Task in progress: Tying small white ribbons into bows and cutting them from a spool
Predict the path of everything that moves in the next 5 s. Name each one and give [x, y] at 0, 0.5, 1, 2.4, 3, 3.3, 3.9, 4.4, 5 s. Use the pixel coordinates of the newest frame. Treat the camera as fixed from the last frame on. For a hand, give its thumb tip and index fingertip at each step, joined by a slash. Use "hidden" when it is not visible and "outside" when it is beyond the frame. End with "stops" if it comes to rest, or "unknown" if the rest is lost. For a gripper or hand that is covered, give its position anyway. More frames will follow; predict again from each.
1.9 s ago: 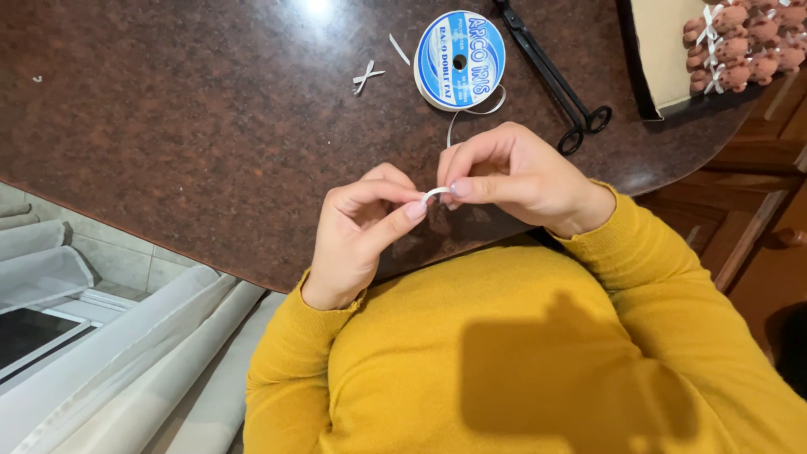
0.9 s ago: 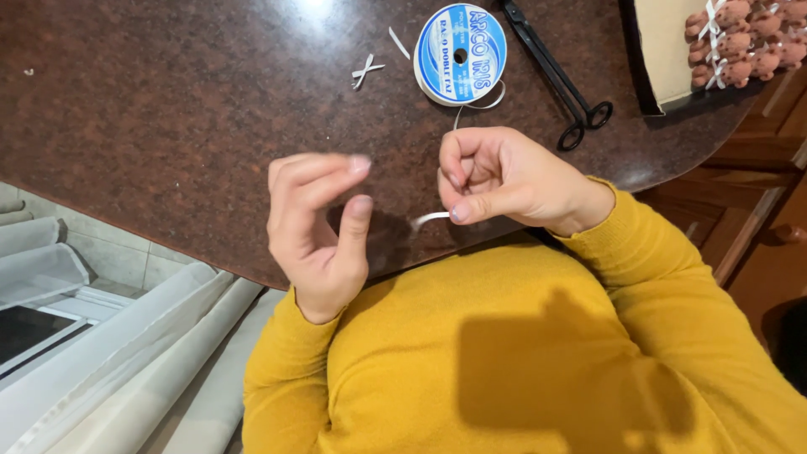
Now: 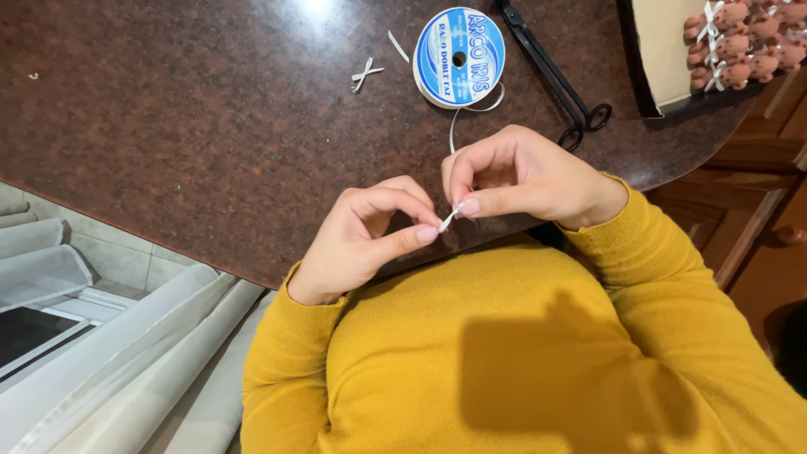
thin white ribbon: [450, 218] [433, 191] [431, 204] [429, 190] [435, 210] [433, 220] [438, 202] [433, 212] [439, 216]
left hand: [441, 233]/[442, 223] [436, 202]/[437, 183] [421, 195]/[421, 192] [430, 201]/[426, 197] [438, 221]/[438, 217] [443, 224]/[437, 221] [428, 211]/[426, 207] [426, 216]/[426, 219] [430, 217]/[428, 218]
right hand: [455, 215]/[454, 213] [435, 196]/[449, 161] [435, 213]/[434, 197] [432, 199]/[430, 187] [443, 227]/[444, 211] [445, 234]/[442, 219] [439, 210]/[441, 201] [426, 212]/[441, 212] [435, 213]/[440, 214]

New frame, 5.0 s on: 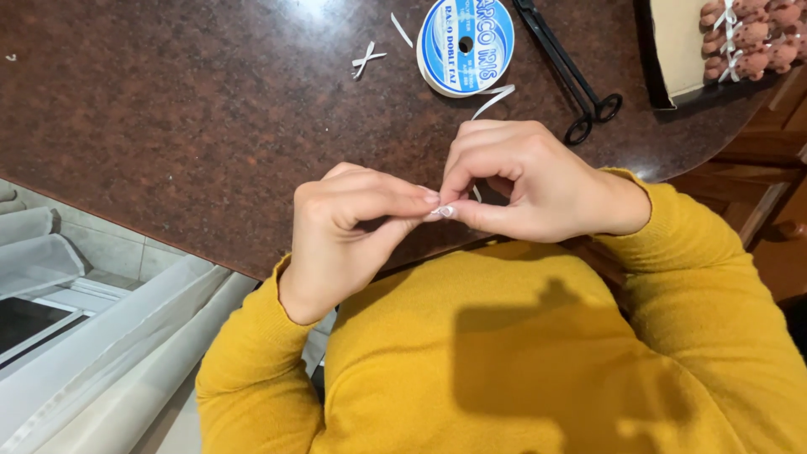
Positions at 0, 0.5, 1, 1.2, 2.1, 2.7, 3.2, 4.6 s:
thin white ribbon: [444, 211] [444, 193] [447, 202] [452, 215] [446, 229] [443, 230] [435, 225] [442, 203]
left hand: [434, 211]/[433, 212] [435, 192]/[433, 197] [437, 208]/[428, 197] [447, 218]/[415, 203] [449, 236]/[429, 203] [436, 231]/[421, 208] [443, 233]/[419, 199] [437, 212]/[422, 216]
right hand: [440, 207]/[445, 208] [443, 200]/[447, 192] [442, 211]/[444, 204] [446, 219]/[447, 214] [450, 222]/[446, 223] [464, 227]/[444, 222] [462, 227]/[446, 218] [441, 196]/[457, 203]

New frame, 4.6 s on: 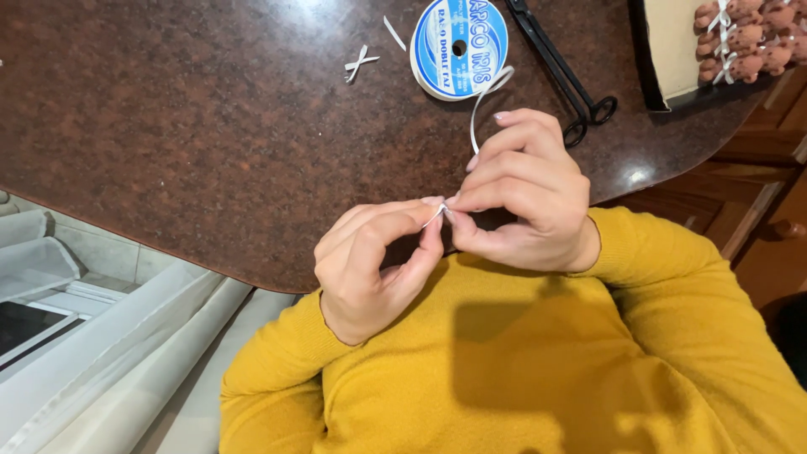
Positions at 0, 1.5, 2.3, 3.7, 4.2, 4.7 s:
thin white ribbon: [443, 207] [441, 208] [457, 202] [457, 190] stops
left hand: [437, 216]/[422, 220] [435, 217]/[399, 201] [439, 209]/[434, 208] [442, 205]/[440, 208] [435, 201]/[437, 204] [426, 211]/[427, 190]
right hand: [441, 200]/[457, 206] [455, 197]/[458, 203] [458, 206]/[451, 185] [444, 209]/[458, 200] [440, 208]/[454, 203] [441, 201]/[452, 197]

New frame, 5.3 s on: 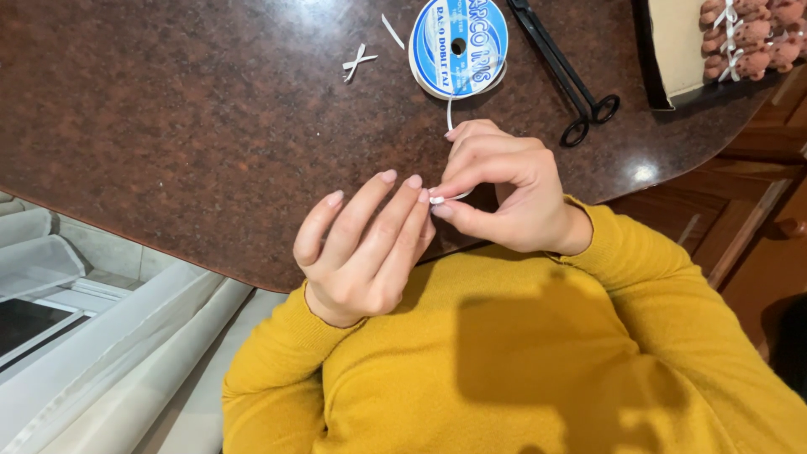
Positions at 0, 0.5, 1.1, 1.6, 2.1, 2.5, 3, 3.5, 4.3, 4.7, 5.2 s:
thin white ribbon: [438, 199] [445, 203] [444, 203] [441, 203] [439, 192] [436, 187] [436, 197] [440, 192] [437, 183] [429, 184] [425, 185]
left hand: [429, 214]/[430, 200] [433, 200]/[435, 211] [428, 205]/[434, 202] [431, 205]/[426, 194] [424, 190]/[427, 195] [418, 192]/[426, 193] [435, 210]/[430, 206] [437, 209]/[441, 202] [428, 195]/[435, 196] stops
right hand: [431, 206]/[436, 201] [438, 205]/[447, 210] [438, 203]/[450, 206] [439, 204]/[446, 205] [432, 197]/[440, 197] [441, 176]/[445, 184] [434, 192]/[448, 192] [440, 197]/[446, 194] outside [511, 373]/[494, 355] [425, 202]/[433, 206]

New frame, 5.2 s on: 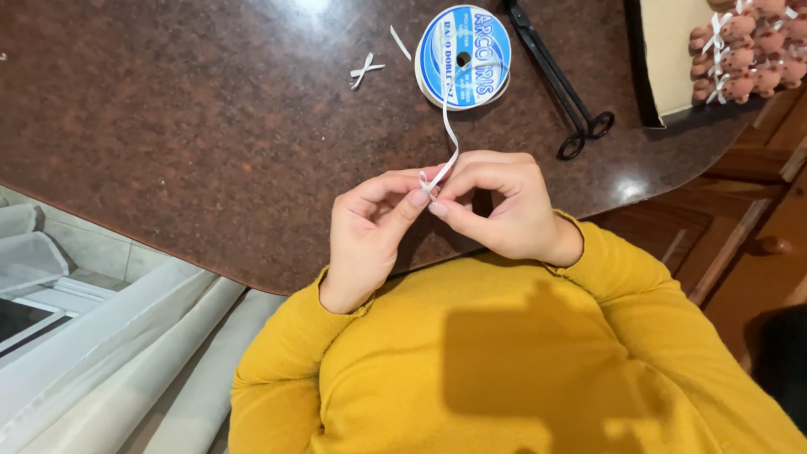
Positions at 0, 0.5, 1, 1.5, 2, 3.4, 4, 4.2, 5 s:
thin white ribbon: [430, 187] [433, 189] [445, 197] [438, 204] [431, 188] [440, 193] [438, 190] [443, 198] [437, 200]
left hand: [430, 190]/[435, 186] [431, 193]/[435, 191] [433, 202]/[435, 199] [443, 212]/[438, 200] [424, 191]/[424, 188] [431, 192]/[435, 196] [421, 192]/[424, 198] [426, 201]/[433, 203] [437, 208]/[432, 206]
right hand: [429, 203]/[437, 207] [430, 209]/[440, 214] [462, 193]/[469, 182] [444, 193]/[449, 196] [439, 196]/[444, 189] [441, 192]/[449, 195] [441, 194]/[446, 191] [442, 198]/[454, 197] [442, 196]/[432, 190]

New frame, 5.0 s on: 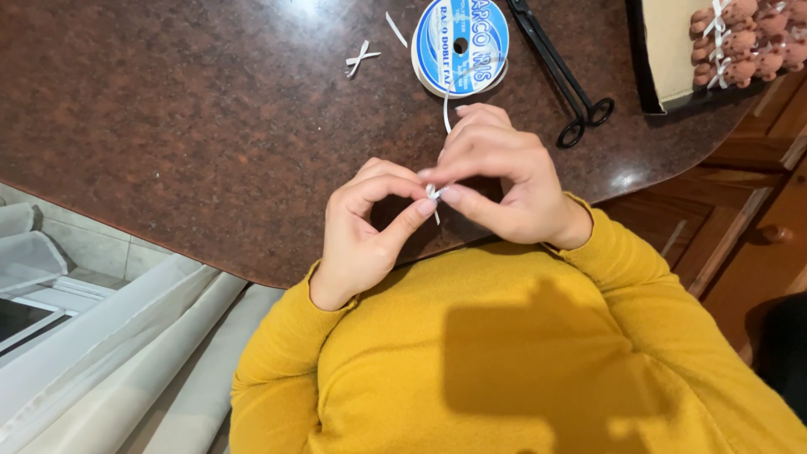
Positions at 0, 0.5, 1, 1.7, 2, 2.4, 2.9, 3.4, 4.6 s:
thin white ribbon: [434, 193] [433, 195] [433, 186] [439, 182] [441, 177] [443, 178] [441, 173] [419, 179] [417, 178]
left hand: [433, 202]/[429, 200] [439, 204]/[432, 203] [426, 191]/[423, 193] [437, 199]/[432, 200] [437, 195]/[434, 196] [438, 198]/[435, 199] [442, 201]/[425, 176] [430, 186]/[420, 177] [424, 181]/[418, 175]

